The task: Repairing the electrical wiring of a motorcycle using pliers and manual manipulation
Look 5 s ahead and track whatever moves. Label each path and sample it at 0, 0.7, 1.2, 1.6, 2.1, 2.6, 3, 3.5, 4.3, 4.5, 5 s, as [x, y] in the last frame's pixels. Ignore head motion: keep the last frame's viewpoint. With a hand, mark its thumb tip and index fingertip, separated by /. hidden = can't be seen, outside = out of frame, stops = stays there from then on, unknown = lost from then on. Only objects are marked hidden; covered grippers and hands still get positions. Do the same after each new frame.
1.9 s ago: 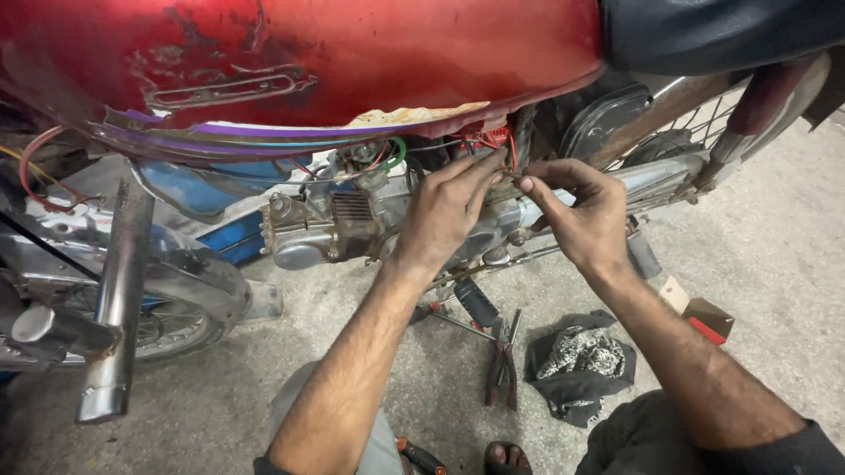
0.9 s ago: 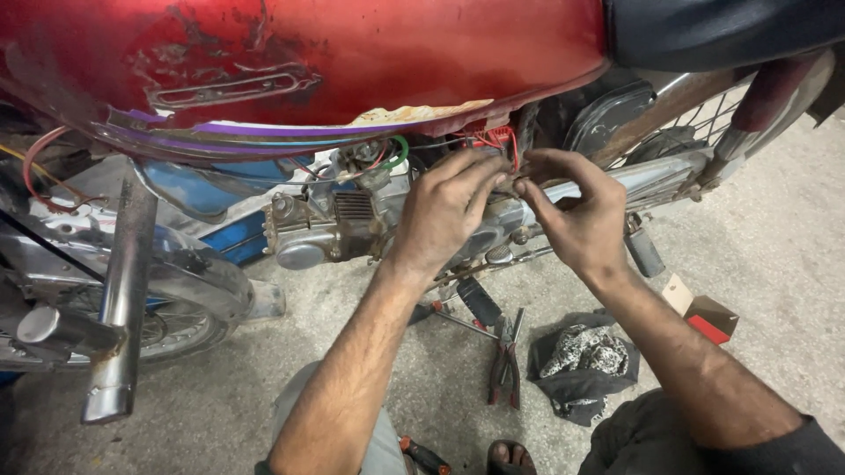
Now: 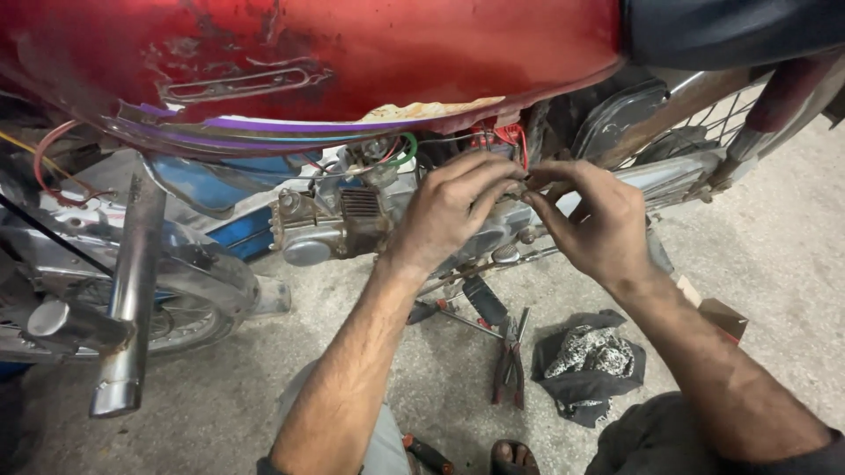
right hand: [528, 193]/[531, 169] [535, 192]/[534, 191] [530, 186]/[525, 180] [552, 179]/[547, 206] [531, 191]/[528, 184] [526, 186]/[521, 183] stops

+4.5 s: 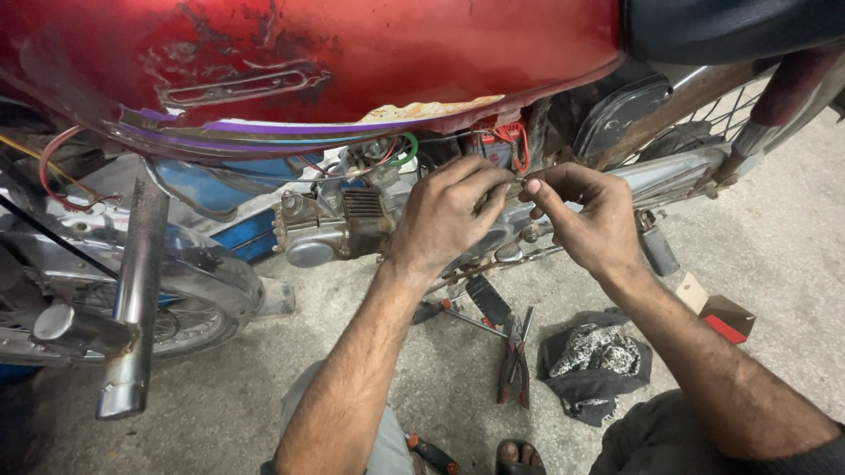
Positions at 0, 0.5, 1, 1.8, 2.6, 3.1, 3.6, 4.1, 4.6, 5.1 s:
thin black electrical wire: hidden hidden hidden [491, 148] [489, 159] [489, 158] [492, 156] [496, 163] [504, 178] hidden
left hand: [511, 185]/[513, 179] [511, 184]/[512, 181] [509, 186]/[511, 180] [497, 178]/[497, 171] [485, 177]/[484, 172] [483, 174]/[481, 171] [486, 177]/[482, 159] [471, 176]/[480, 169] [492, 196]/[504, 187] [499, 198]/[507, 188]
right hand: [527, 180]/[523, 179] [526, 179]/[524, 180] [524, 181]/[520, 180] [500, 174]/[509, 158] [485, 171]/[494, 162] [487, 178]/[491, 169] [493, 179]/[493, 177] [502, 187]/[500, 181] [507, 191]/[510, 193] [528, 312]/[520, 330]

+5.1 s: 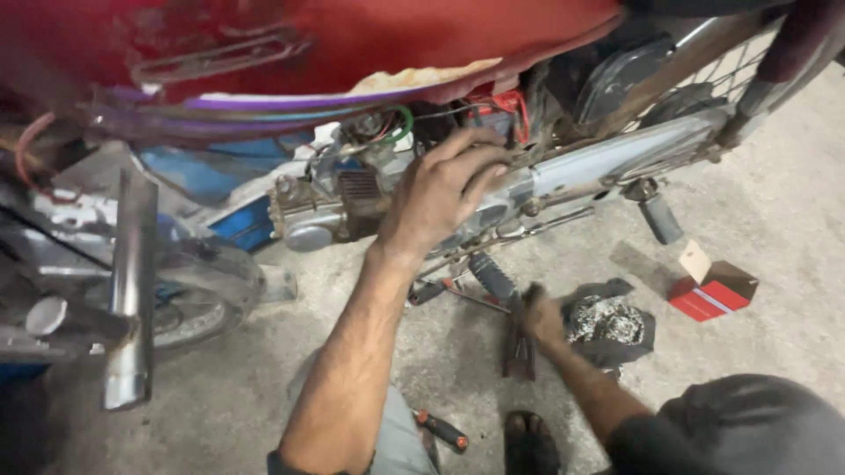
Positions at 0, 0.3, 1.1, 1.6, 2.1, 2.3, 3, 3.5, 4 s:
pliers with red and black handles: [519, 330] [520, 326] [531, 156] [521, 165] [544, 136] [568, 135] [529, 328] [546, 286] [531, 321]
red electrical wire: [524, 119] [524, 119] [518, 105] [514, 102] [516, 97] [525, 104] [527, 99] [524, 114] [524, 110]
left hand: [502, 171]/[510, 161] [509, 169]/[514, 149] [517, 149]/[522, 141] [515, 172]/[513, 154] [528, 167]/[494, 162] [526, 148]/[495, 158] [515, 140]/[527, 120] [519, 136]/[519, 109] [524, 141]/[523, 113]
right hand: [534, 288]/[526, 307] [526, 347]/[528, 349] [519, 212]/[518, 199] [522, 217]/[531, 227] [529, 208]/[535, 221] [541, 202]/[538, 213] [512, 322]/[511, 325] [523, 302]/[523, 301] [511, 332]/[527, 325]

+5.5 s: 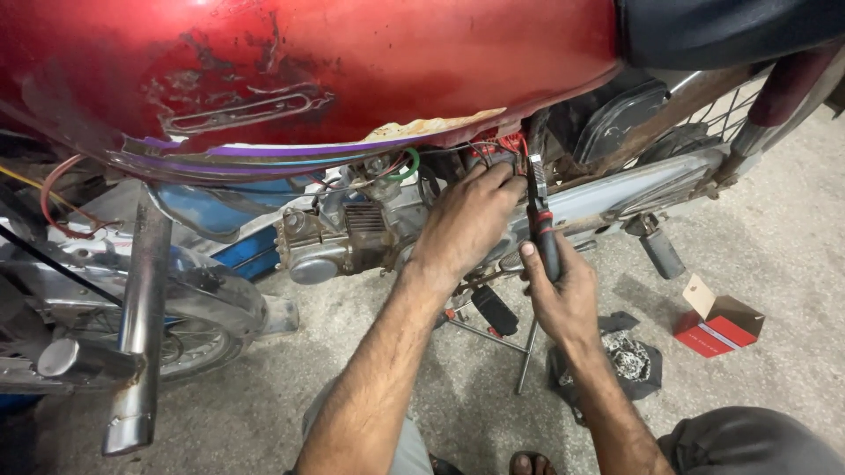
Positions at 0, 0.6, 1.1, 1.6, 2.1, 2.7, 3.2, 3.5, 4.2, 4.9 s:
pliers with red and black handles: [540, 211] [547, 209] [539, 205] [561, 254] [553, 325] [495, 382] [495, 382] [495, 382] [495, 382] [485, 378]
left hand: [508, 206]/[518, 198] [525, 202]/[519, 196] [519, 202]/[502, 201] [554, 201]/[542, 177] [521, 183]/[529, 165] [525, 192]/[537, 185] [523, 193]/[538, 183] [527, 189]/[534, 190] [517, 195]/[526, 190] [529, 206]/[564, 166]
right hand: [523, 244]/[523, 258] [528, 246]/[528, 271] [525, 241]/[527, 267] [526, 263]/[519, 277] [533, 326]/[536, 325] [519, 318]/[525, 320] [547, 191]/[548, 183] [551, 197]/[552, 196] [549, 195]/[550, 193] [449, 391]/[493, 382]

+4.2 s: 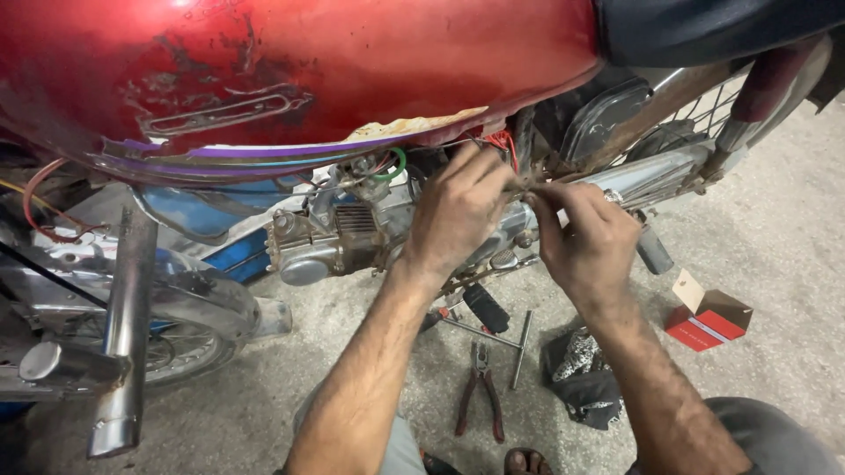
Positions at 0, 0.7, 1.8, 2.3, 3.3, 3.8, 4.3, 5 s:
pliers with red and black handles: [481, 376] [478, 376] [585, 217] [569, 209] [571, 219] [570, 218] [628, 166] [637, 164]
thin black electrical wire: hidden hidden [546, 190] [542, 189] [548, 193] [544, 196] [553, 204] [556, 212]
left hand: [502, 193]/[511, 188] [514, 203]/[547, 164] [543, 197]/[554, 187] [540, 196]/[546, 193] [545, 195]/[556, 201] [547, 205]/[543, 194] [548, 211]/[559, 196] [545, 219]/[557, 210]
right hand: [533, 192]/[534, 191] [442, 389]/[487, 380] [567, 266]/[559, 256] [559, 249]/[553, 267] [562, 254]/[562, 282] [557, 257]/[562, 280] [563, 200]/[574, 189] [568, 202]/[574, 217]

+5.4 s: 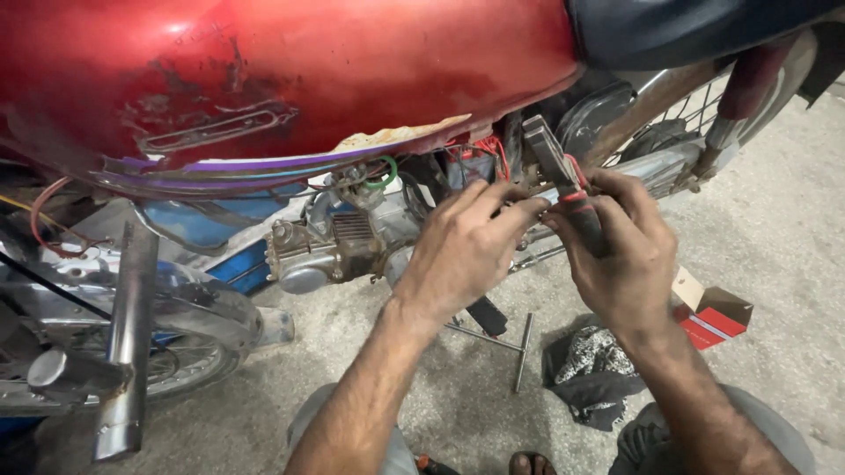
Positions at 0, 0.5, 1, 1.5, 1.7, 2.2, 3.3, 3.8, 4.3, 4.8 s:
pliers with red and black handles: [568, 189] [568, 182] [575, 183] [576, 190] [573, 186] [609, 175] [604, 196] [571, 222] [558, 219] [554, 219]
thin black electrical wire: [545, 210] [535, 213] [544, 204] [545, 209] [536, 213] [529, 196] [534, 187] [531, 177] [530, 184] [527, 185]
left hand: [521, 221]/[543, 206] [521, 217]/[519, 215] [522, 207]/[540, 205] [526, 212]/[535, 213] [525, 206]/[515, 216] [518, 199]/[520, 208] [518, 204]/[528, 197] [519, 194]/[526, 179] [521, 202]/[530, 190] [521, 201]/[527, 189]
right hand: [551, 212]/[566, 205] [548, 213]/[566, 219] [541, 226]/[563, 207] [555, 213]/[565, 209] [546, 220]/[557, 216] [559, 217]/[573, 202] [571, 229]/[581, 221] [564, 254]/[560, 243] [548, 244]/[548, 261] [544, 246]/[554, 253]

